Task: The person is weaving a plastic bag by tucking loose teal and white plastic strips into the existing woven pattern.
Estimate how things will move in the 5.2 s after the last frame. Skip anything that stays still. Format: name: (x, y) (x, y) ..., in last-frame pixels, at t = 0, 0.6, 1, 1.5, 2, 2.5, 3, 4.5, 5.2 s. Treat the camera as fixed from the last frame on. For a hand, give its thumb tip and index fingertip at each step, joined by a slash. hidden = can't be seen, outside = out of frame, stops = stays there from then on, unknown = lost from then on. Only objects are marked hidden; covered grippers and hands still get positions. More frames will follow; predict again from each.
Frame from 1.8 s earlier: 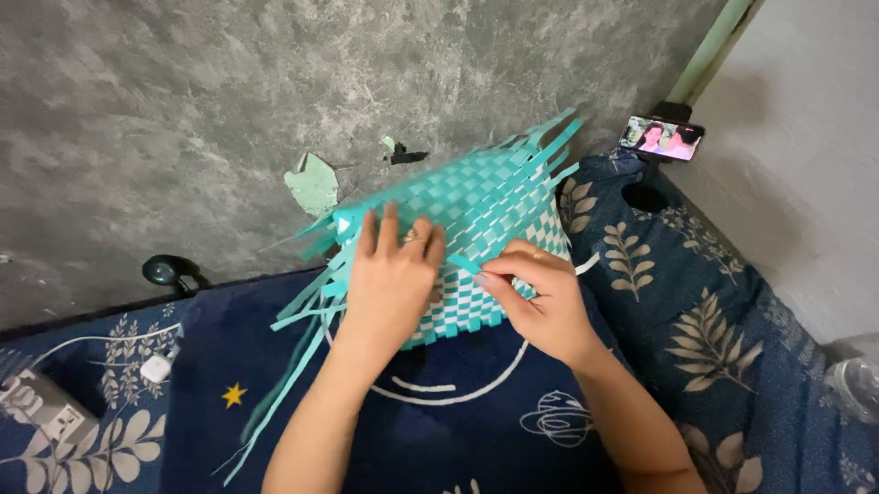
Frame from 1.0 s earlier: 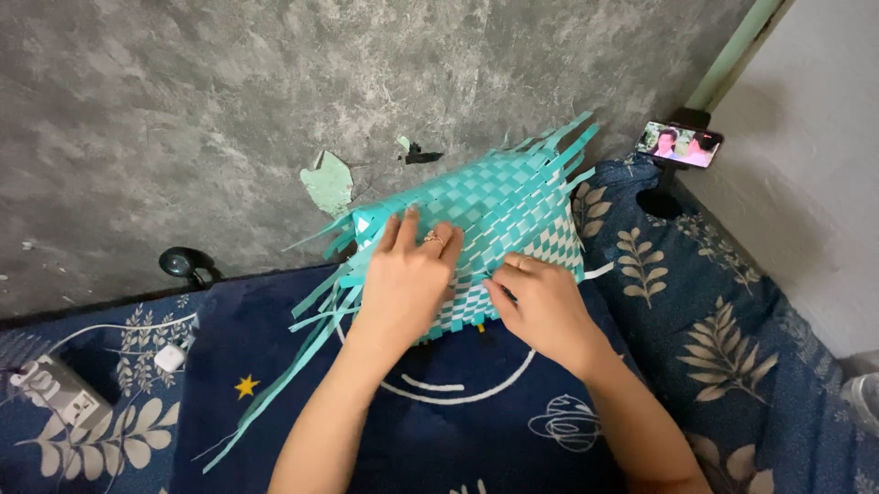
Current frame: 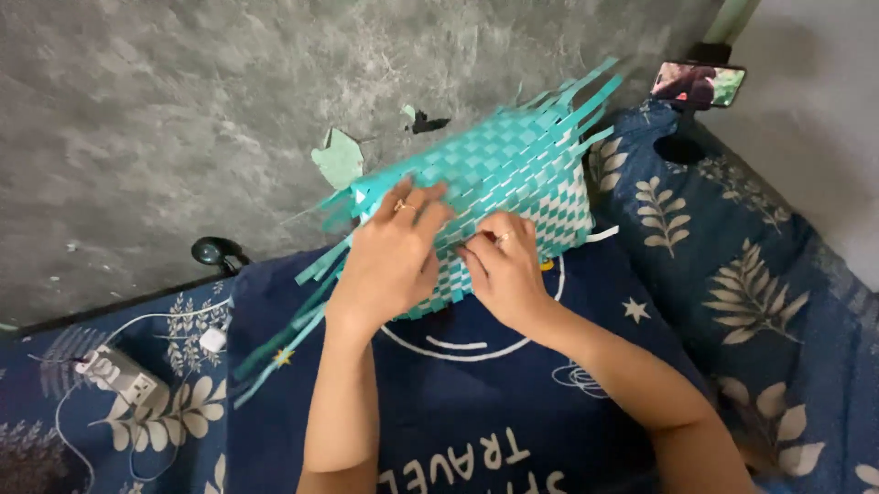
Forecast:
teal and white woven plastic bag: (481, 213) (482, 215) (482, 221) (470, 225) (472, 219) (459, 212) (467, 197) stops
teal plastic strip: (457, 250) (451, 301) (446, 344) (446, 350) (431, 282) (459, 243) (460, 240) (445, 239) (436, 240)
left hand: (426, 250)/(453, 213) (437, 256)/(455, 206) (443, 279)/(446, 212) (436, 277)/(426, 193) (441, 254)/(456, 200) (433, 248)/(442, 170) (424, 233)/(453, 183) (418, 249)/(452, 195) (425, 253)/(448, 191)
right hand: (460, 242)/(477, 258) (466, 293)/(475, 303) (447, 375)/(491, 378) (466, 374)/(451, 361) (453, 304)/(440, 311) (455, 275)/(460, 265) (455, 243)/(465, 255) (452, 237)/(456, 242) (448, 240)/(461, 248)

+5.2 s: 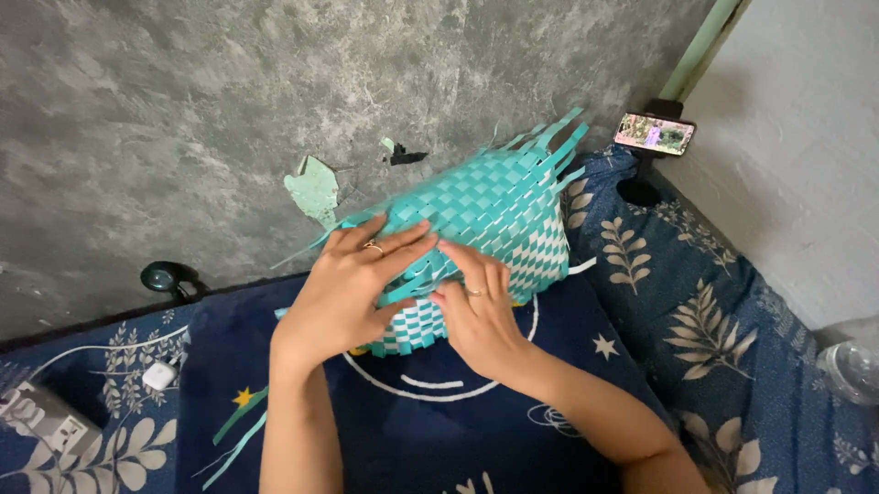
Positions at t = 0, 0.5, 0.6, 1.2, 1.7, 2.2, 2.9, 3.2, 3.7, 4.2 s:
teal and white woven plastic bag: (456, 247) (455, 243) (455, 243) (448, 256) (449, 268) (455, 273) (420, 280) (414, 287) (410, 310) (421, 316)
left hand: (406, 303)/(434, 241) (409, 295)/(416, 223) (408, 293)/(423, 228) (389, 311)/(397, 225) (369, 340)/(357, 237) (369, 341)/(330, 243) (248, 309)/(254, 237) (200, 313)/(240, 257) (15, 329)/outside (425, 362)/(403, 244)
right hand: (431, 290)/(445, 298) (433, 297)/(444, 300) (431, 294)/(445, 298) (479, 349)/(497, 335) (631, 202)/(654, 187) (638, 159)/(614, 168) (575, 193)/(568, 208) (571, 209)/(583, 228) (622, 247)/(602, 226) (605, 343)/(612, 313)

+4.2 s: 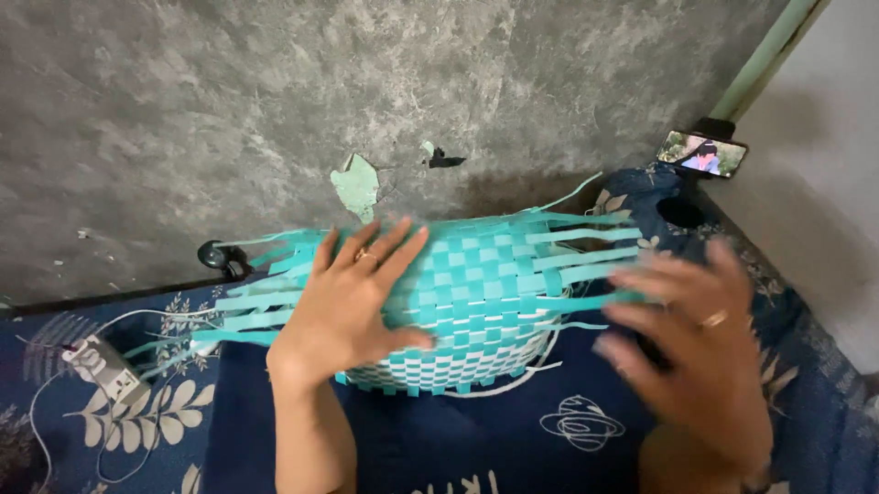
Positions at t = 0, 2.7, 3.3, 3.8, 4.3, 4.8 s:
teal and white woven plastic bag: (433, 299) (434, 290) (419, 305) (433, 294) (442, 345) (436, 272)
left hand: (433, 343)/(422, 231) (427, 317)/(413, 215) (421, 362)/(405, 234) (436, 370)/(418, 245) (460, 427)/(465, 286) (452, 298)/(417, 203)

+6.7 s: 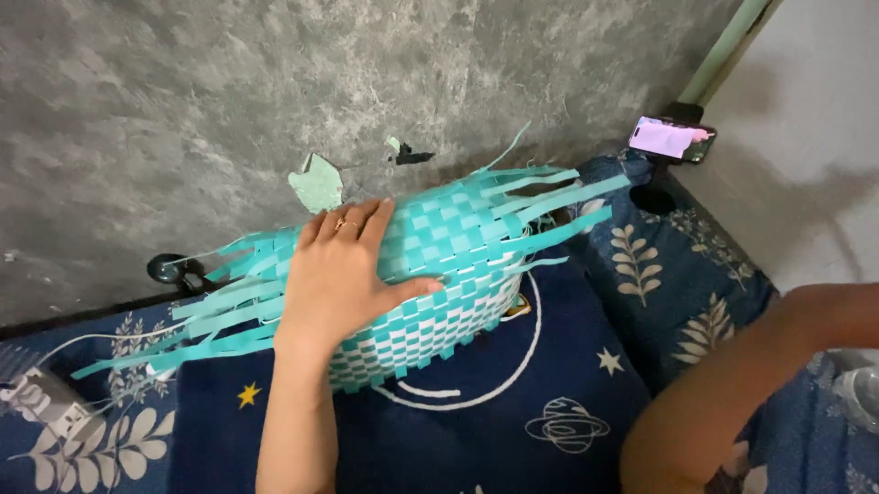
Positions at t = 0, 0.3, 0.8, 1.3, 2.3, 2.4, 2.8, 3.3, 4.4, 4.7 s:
light teal plastic strip: hidden (639, 299) (584, 259) (558, 278) (530, 259) (552, 257) (556, 258) (572, 263) (525, 241) (530, 243)
left hand: (440, 287)/(389, 204) (428, 262)/(392, 197) (399, 233)/(369, 188) (405, 234)/(374, 190) (423, 243)/(385, 197) (425, 245)/(386, 197) stops

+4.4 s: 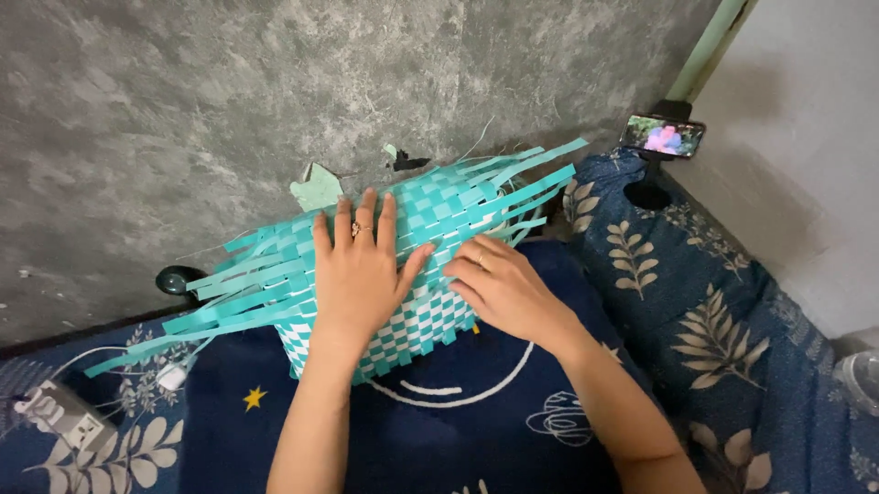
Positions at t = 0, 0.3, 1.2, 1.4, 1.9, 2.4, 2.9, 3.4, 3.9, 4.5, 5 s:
light teal plastic strip: (519, 236) (523, 237) (485, 261) (495, 271) (502, 263) (505, 241) (508, 244) (518, 234) (521, 232) (532, 229) (527, 242)
left hand: (435, 244)/(388, 200) (430, 245)/(385, 201) (433, 237)/(443, 209) (434, 247)/(444, 219) (430, 255)/(444, 220) (421, 255)/(436, 216) (436, 256)/(446, 210) (443, 265)/(453, 214) (458, 281)/(460, 213) (456, 278)/(459, 216) (434, 296)/(469, 234)
right hand: (448, 280)/(454, 284) (446, 301)/(453, 314) (497, 264)/(498, 270) (508, 273)/(513, 275) (514, 265)/(521, 275) (487, 260)/(491, 268) (499, 267)/(501, 273) (489, 271)/(490, 275) (500, 274)/(509, 274) (500, 268)/(508, 278) (468, 296)/(479, 290)

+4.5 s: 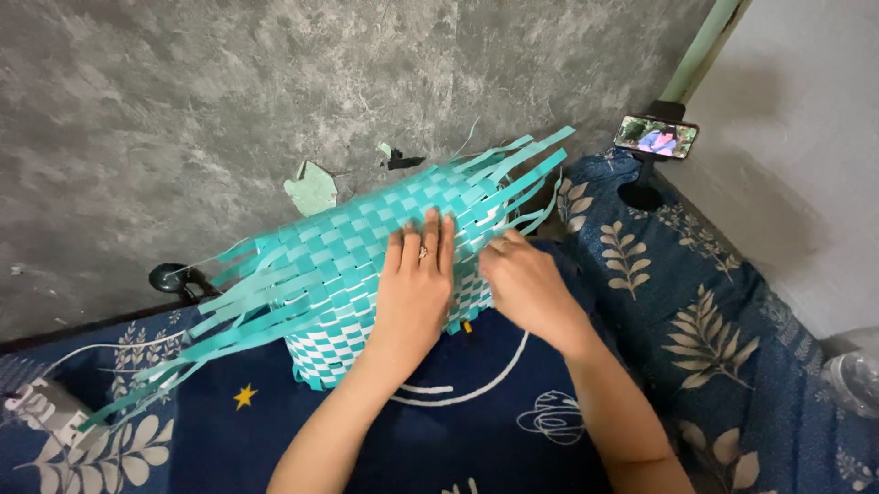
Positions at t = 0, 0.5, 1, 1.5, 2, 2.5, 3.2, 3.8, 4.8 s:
light teal plastic strip: (522, 231) (518, 243) (518, 280) (411, 378) (408, 375) (408, 375) (397, 376) (434, 329) (441, 313)
left hand: (447, 279)/(449, 217) (424, 297)/(459, 235) (430, 300)/(455, 237) (440, 279)/(457, 229) (437, 290)/(459, 230) (439, 297)/(459, 231) (427, 287)/(456, 230) (457, 282)/(472, 227) (458, 266)/(479, 227)
right hand: (490, 270)/(498, 279) (458, 297)/(469, 291) (444, 336)/(461, 350) (424, 357)/(431, 345) (440, 328)/(435, 317) (439, 321)/(439, 318) (432, 342)/(435, 355) (459, 323)/(456, 335) (463, 315)/(478, 332)

